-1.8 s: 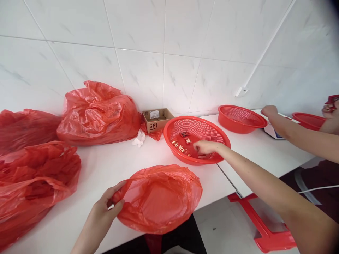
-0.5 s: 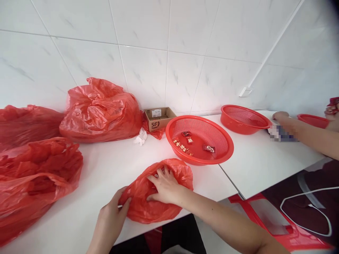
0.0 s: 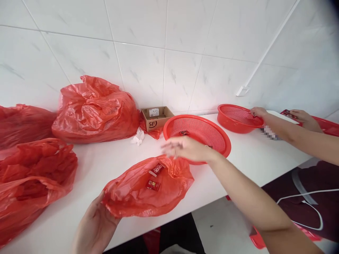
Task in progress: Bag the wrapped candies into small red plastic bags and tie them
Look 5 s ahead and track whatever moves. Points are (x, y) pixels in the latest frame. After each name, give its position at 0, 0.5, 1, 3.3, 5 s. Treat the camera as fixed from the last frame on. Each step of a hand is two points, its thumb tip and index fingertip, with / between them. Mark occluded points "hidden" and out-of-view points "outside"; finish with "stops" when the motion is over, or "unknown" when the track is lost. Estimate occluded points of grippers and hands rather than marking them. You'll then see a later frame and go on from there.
small red plastic bag: (148, 187) (147, 192) (148, 193) (154, 194) (147, 204)
long red packet with gold characters: (178, 146) (176, 145) (179, 135) (158, 194) (158, 194)
small dark red and gold candy: (184, 133) (184, 133) hidden (164, 149) hidden
dark red and white candy packet: (210, 147) (210, 147) (210, 147) (174, 148) (157, 174)
left hand: (110, 194)/(114, 184) (121, 201)/(117, 187) (118, 207)/(112, 191) (120, 204)/(115, 185) unknown
right hand: (166, 156)/(160, 150) (180, 153)/(175, 148) (185, 140)/(180, 136) (173, 160)/(163, 156) (183, 178)/(178, 175)

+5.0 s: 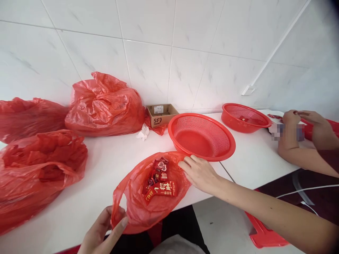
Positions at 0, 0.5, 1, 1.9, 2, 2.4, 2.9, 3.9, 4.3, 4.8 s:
small red plastic bag: (153, 192) (124, 188) (122, 209) (144, 169) (148, 172) (143, 180) (146, 178) (146, 198) (138, 186) (145, 189)
right hand: (187, 170)/(182, 167) (197, 100)/(198, 93) (140, 139)/(123, 134) (144, 143)/(135, 142) (142, 147)/(134, 144) (144, 161)/(142, 158) (163, 131)/(168, 142) (134, 158)/(137, 155) (146, 170)/(149, 166) (153, 178)/(148, 175)

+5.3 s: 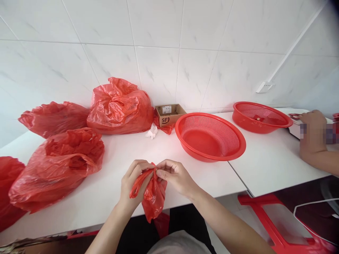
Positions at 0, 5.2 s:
red plastic colander basket: (261, 118) (269, 95)
left hand: (150, 171)/(153, 168) (216, 144)/(214, 145)
right hand: (156, 172)/(154, 171) (262, 122)/(262, 116)

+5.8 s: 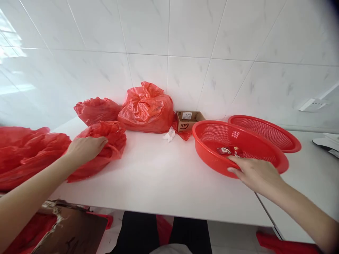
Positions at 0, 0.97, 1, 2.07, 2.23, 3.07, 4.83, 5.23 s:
small red plastic bag: hidden (137, 143) (142, 147) (181, 191) (177, 194) (162, 182) (180, 179) (172, 177)
red plastic colander basket: (238, 149) (225, 149) stops
small red and gold candy: hidden (208, 156) (208, 156) (208, 156) (208, 156) (208, 156) (211, 151) (174, 175)
left hand: (109, 142)/(104, 146) (132, 124)/(132, 131) (140, 126)/(139, 133) (172, 187)/(170, 163) (169, 175)/(172, 173) unknown
right hand: (233, 167)/(228, 160) (150, 153)/(157, 139) (151, 153)/(156, 141) (206, 181)/(201, 187) (207, 182)/(204, 193) (177, 193)/(178, 185) (214, 154)/(214, 151) (176, 173)/(174, 170)

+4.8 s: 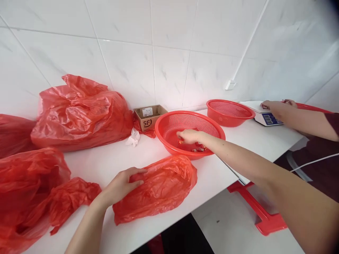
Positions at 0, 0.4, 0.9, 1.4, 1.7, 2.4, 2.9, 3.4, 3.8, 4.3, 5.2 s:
small red plastic bag: (157, 188) (147, 190) (153, 183) (150, 184) stops
small red and gold candy: (181, 140) (150, 185) (153, 183) (153, 183) (153, 183) (153, 183) (153, 183) hidden hidden hidden hidden
pink and maroon candy packet with white patch: (187, 137) (187, 137) (187, 137) (179, 132) (140, 159) (140, 159) (142, 163) (146, 183) stops
red candy packet with white label: (199, 142) (199, 142) (199, 142) (199, 142) (199, 142) (199, 142) (199, 142) (199, 142) (199, 142) (197, 140) (147, 168)
left hand: (143, 179)/(148, 172) (139, 177)/(144, 169) (141, 177)/(146, 167) (135, 167)/(138, 160) (125, 165)/(135, 174) (133, 167)/(135, 173) (129, 173)/(136, 167) (138, 180)/(143, 173) (137, 175)/(141, 163) (137, 173)/(141, 162) (140, 177)/(141, 182)
right hand: (184, 143)/(183, 140) (151, 182)/(148, 179) (184, 136)/(181, 129) (178, 135)/(180, 133) (149, 153)/(140, 155) (148, 156)/(144, 151) (152, 160)/(151, 163) (156, 169)/(147, 175) (199, 144)/(197, 138) (197, 147)/(195, 143) (152, 158)/(142, 167)

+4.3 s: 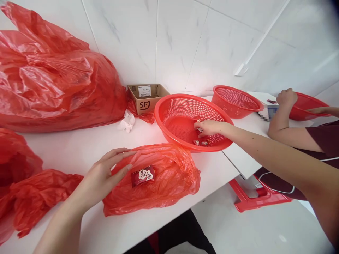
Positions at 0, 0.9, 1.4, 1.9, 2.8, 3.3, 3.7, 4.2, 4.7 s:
red candy packet with white label: (200, 129) (143, 163) (157, 169) (158, 173) stops
small red and silver candy: (197, 143) (197, 143) (197, 143) (186, 147) (153, 162) (142, 168) (147, 171) (150, 164) (150, 164)
left hand: (131, 166)/(136, 153) (135, 175)/(136, 180) (131, 164)/(134, 159) (134, 167)/(138, 157) (136, 169)/(140, 165) (139, 176)/(140, 180) (138, 177)/(138, 182) (133, 166)/(138, 163) (133, 165)/(138, 159)
right hand: (199, 137)/(197, 132) (152, 152)/(137, 162) (171, 173)/(152, 176) unknown

